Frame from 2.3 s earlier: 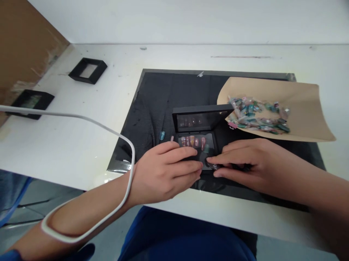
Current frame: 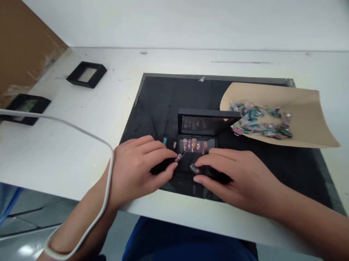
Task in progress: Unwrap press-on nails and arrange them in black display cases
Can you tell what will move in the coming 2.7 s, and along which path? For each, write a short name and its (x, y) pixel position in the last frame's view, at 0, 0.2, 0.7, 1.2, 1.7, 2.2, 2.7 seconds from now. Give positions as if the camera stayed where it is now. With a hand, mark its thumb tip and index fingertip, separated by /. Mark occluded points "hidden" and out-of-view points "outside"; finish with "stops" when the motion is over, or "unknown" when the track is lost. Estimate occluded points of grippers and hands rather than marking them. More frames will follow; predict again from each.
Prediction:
gray-purple glitter press-on nail: (195, 169) (195, 169) (193, 157) (196, 163) (192, 170) (198, 157) (190, 160)
left hand: (175, 163)/(176, 156) (177, 165)/(178, 157) (180, 171)/(182, 163) (166, 187)/(179, 158) (170, 179)/(178, 159) (165, 163)/(175, 158) (170, 153)/(171, 152)
right hand: (199, 177)/(198, 169) (201, 173)/(189, 161) (202, 172)/(192, 162) (210, 165)/(204, 164) (200, 170)/(194, 166) (210, 163)/(203, 161) (201, 169)/(193, 167)

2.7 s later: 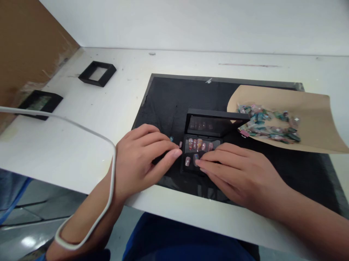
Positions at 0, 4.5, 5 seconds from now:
left hand: (177, 151)/(178, 151) (169, 140)/(175, 141) (170, 140)/(175, 141)

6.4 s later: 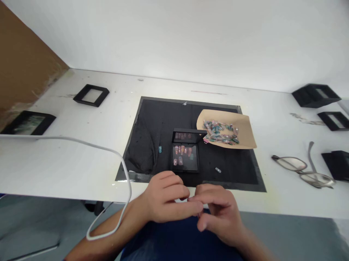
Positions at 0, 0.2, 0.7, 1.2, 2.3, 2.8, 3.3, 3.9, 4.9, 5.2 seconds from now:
left hand: (195, 207)/(198, 206) (195, 203)/(194, 207) (192, 203)/(197, 201) (194, 201)/(193, 193) (178, 186)/(177, 185) (178, 178)/(180, 175) (179, 179)/(181, 176) (176, 175)/(180, 174) stops
right hand: (196, 233)/(187, 208) (194, 235)/(185, 203) (191, 217)/(186, 202) (233, 246)/(224, 202) (186, 166)/(188, 161) (183, 164)/(186, 159) (189, 169)/(188, 165) (186, 169)/(186, 165) (190, 169)/(188, 168) (246, 147)/(246, 143)

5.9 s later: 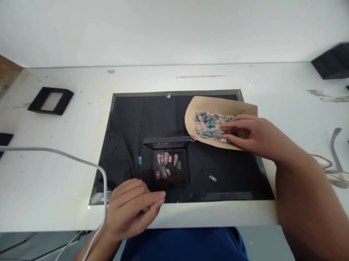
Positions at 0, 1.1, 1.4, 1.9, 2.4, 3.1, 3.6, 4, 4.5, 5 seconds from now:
wide pink glitter press-on nail: hidden (254, 121) (256, 118) (257, 116) (252, 119) (252, 124) (266, 150) (257, 155) (197, 180) (180, 174)
left hand: (160, 194)/(164, 192) (159, 194)/(165, 195) (160, 195)/(166, 195) (161, 195)/(166, 196) (161, 196)/(166, 196) (162, 197)/(167, 197) (162, 196)/(168, 195) (162, 195)/(168, 196) (153, 182)/(156, 180) (151, 177)/(153, 174)
right hand: (224, 135)/(219, 128) (256, 120)/(263, 116) (257, 116)/(266, 107) (259, 112)/(263, 108) (253, 117)/(263, 90) (252, 120)/(252, 94) (273, 141)/(264, 114) (265, 158)/(267, 134) (201, 181)/(192, 176) (184, 178)/(177, 177)

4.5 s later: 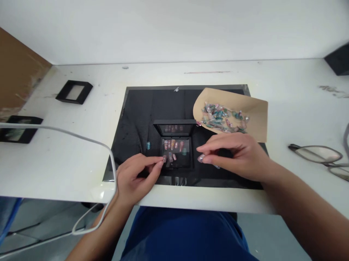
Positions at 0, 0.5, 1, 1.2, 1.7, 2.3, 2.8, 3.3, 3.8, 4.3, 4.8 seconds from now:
wide pink glitter press-on nail: (201, 158) (185, 158) (182, 158) (184, 158) (182, 159) (182, 161) (181, 163) (180, 163) stops
left hand: (159, 164)/(162, 160) (157, 159)/(160, 156) (158, 158)/(159, 156) (160, 159)/(163, 156) (160, 159)/(163, 156) (160, 160)/(164, 159) (164, 166)/(167, 163) (166, 166)/(167, 164) (165, 169)/(168, 165) (154, 162)/(163, 162) (149, 155)/(148, 148)
right hand: (204, 159)/(197, 154) (188, 162)/(182, 161) (183, 160)/(180, 158) (183, 164)/(185, 158) (186, 164)/(179, 160) (193, 162)/(179, 162) (187, 165)/(179, 161) (187, 165)/(175, 159) (185, 166)/(179, 161) (182, 168)/(178, 161) (181, 165)/(179, 159)

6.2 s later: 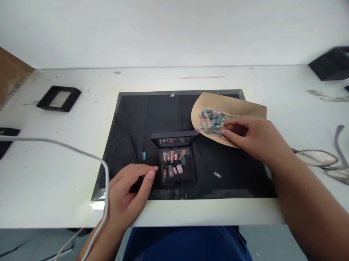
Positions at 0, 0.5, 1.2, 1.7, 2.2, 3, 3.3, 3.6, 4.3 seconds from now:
pale pink press-on nail: hidden hidden hidden hidden (235, 118) (247, 106) (257, 102) (261, 104) (247, 146)
right hand: (223, 131)/(223, 128) (227, 134)/(227, 124) (227, 134)/(231, 136) (231, 123)/(224, 117) (237, 119)/(233, 121) (247, 107)/(248, 108) (250, 101)/(255, 109) (260, 101)/(265, 116) (243, 144)/(246, 153)

